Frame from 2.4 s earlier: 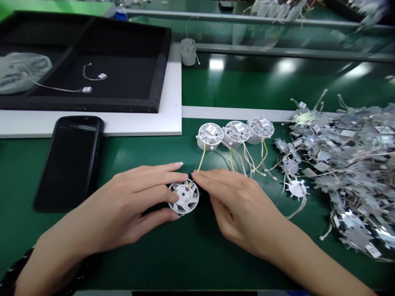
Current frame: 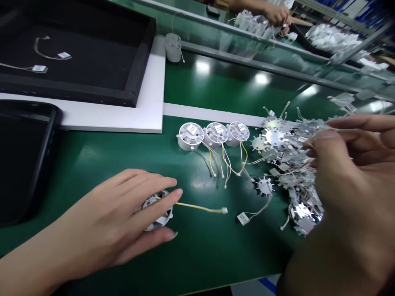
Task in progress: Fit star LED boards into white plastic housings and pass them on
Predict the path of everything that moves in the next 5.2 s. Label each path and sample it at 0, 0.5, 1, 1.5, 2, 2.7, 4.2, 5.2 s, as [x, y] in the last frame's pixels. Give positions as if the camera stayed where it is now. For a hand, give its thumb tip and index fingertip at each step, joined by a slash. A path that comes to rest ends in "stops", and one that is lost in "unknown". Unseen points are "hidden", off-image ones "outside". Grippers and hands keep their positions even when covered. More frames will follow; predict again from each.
star LED board with wires: hidden hidden [192, 172] [131, 193] [141, 203] [156, 207] [155, 201] [148, 207]
left hand: [167, 221]/[177, 201] [164, 212]/[180, 198] [171, 226]/[173, 160] [135, 185]/[162, 173] [141, 196]/[170, 197] [159, 209]/[176, 183] [152, 200]/[164, 197] [151, 206]/[159, 200]

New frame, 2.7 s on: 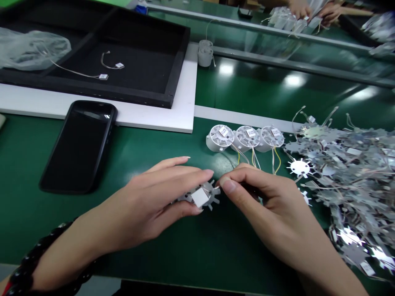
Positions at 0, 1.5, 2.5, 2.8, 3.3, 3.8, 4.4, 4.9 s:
star LED board with wires: [205, 195] [203, 190] [194, 194] [190, 198] [188, 197] [189, 196] [192, 199] [190, 200]
left hand: [196, 199]/[211, 178] [190, 190]/[201, 189] [190, 196]/[195, 191] [184, 202]/[191, 198] [189, 210]/[188, 194] [183, 194]/[188, 189] [184, 196]/[180, 196] [190, 210]/[195, 194]
right hand: [221, 178]/[217, 197] [223, 176]/[219, 195] [206, 187]/[204, 201] [200, 192]/[206, 208] [201, 189]/[208, 204] [207, 196]/[202, 196] [209, 190]/[207, 199] [203, 191]/[204, 189]

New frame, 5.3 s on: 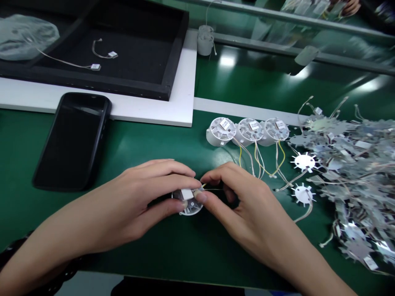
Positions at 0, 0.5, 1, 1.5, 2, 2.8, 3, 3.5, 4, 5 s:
white round plastic housing: [188, 198] [188, 197] [190, 197] [194, 198] [195, 197] [199, 193] [197, 193] [195, 184] [206, 173] [191, 179]
white housing with LED board: [221, 132] [221, 132] [221, 132] [221, 132] [221, 132] [221, 132] [221, 132] [221, 132] [221, 132] [180, 154]
white housing with LED board: [249, 132] [249, 132] [249, 132] [249, 132] [249, 132] [249, 132] [249, 132] [249, 132] [245, 131] [197, 144]
star LED board with wires: [189, 198] [188, 196] [191, 197] [193, 197] [193, 196] [197, 193] [195, 194] [195, 184] [208, 172] [191, 178]
left hand: [186, 204]/[205, 190] [189, 214]/[201, 183] [187, 215]/[197, 187] [189, 216]/[200, 188] [190, 219]/[199, 180] [183, 208]/[192, 196] [185, 209]/[193, 196] [162, 202]/[178, 201] [168, 200]/[182, 204] [172, 178]/[179, 140]
right hand: [201, 190]/[200, 188] [216, 194]/[200, 188] [223, 190]/[207, 196] [224, 190]/[214, 197] [215, 192]/[207, 198] [216, 195]/[206, 202] [216, 197]/[207, 202] [190, 197]/[179, 173] [227, 150]/[250, 104] [194, 196]/[187, 140]

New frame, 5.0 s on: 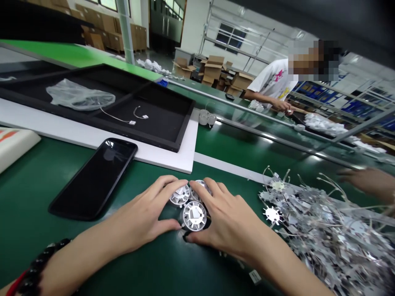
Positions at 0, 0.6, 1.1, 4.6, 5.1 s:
left hand: [173, 216]/[187, 184] [177, 222]/[189, 189] [179, 210]/[181, 179] unknown
right hand: [190, 237]/[189, 184] [192, 233]/[189, 189] [206, 228]/[196, 185] [199, 125]/[200, 110] [204, 128]/[202, 116]

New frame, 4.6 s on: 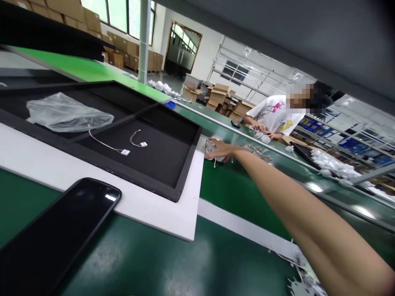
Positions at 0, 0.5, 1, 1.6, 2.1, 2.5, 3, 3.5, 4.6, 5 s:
white round plastic housing: [209, 148] [213, 154] [196, 266] [183, 276] stops
white round plastic housing: hidden hidden hidden [217, 292] outside stops
right hand: [205, 157]/[208, 138] [212, 162]/[209, 146] outside/[185, 273] outside outside outside unknown

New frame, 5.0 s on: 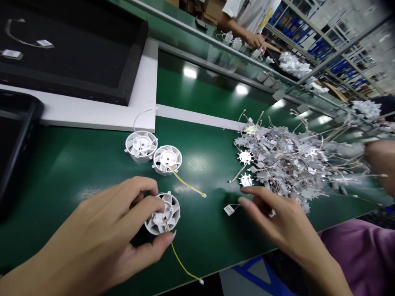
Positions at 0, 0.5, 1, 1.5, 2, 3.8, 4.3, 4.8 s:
white round plastic housing: [163, 214] [162, 213] [162, 213] [162, 214] [162, 214] [155, 217] [147, 223] [147, 223]
star LED board with wires: [246, 180] [246, 180] [248, 184] [242, 192] [241, 207] hidden hidden [122, 217]
left hand: [160, 220]/[159, 210] [157, 225]/[161, 219] [154, 220]/[161, 219] [155, 220]/[162, 221] [155, 220]/[162, 222] [152, 218]/[159, 221] [161, 265]/[166, 191] [141, 221]/[164, 185]
right hand: [240, 200]/[238, 195] [257, 194]/[250, 181] [247, 184]/[245, 171] [249, 202]/[243, 197] [243, 214]/[252, 218] unknown

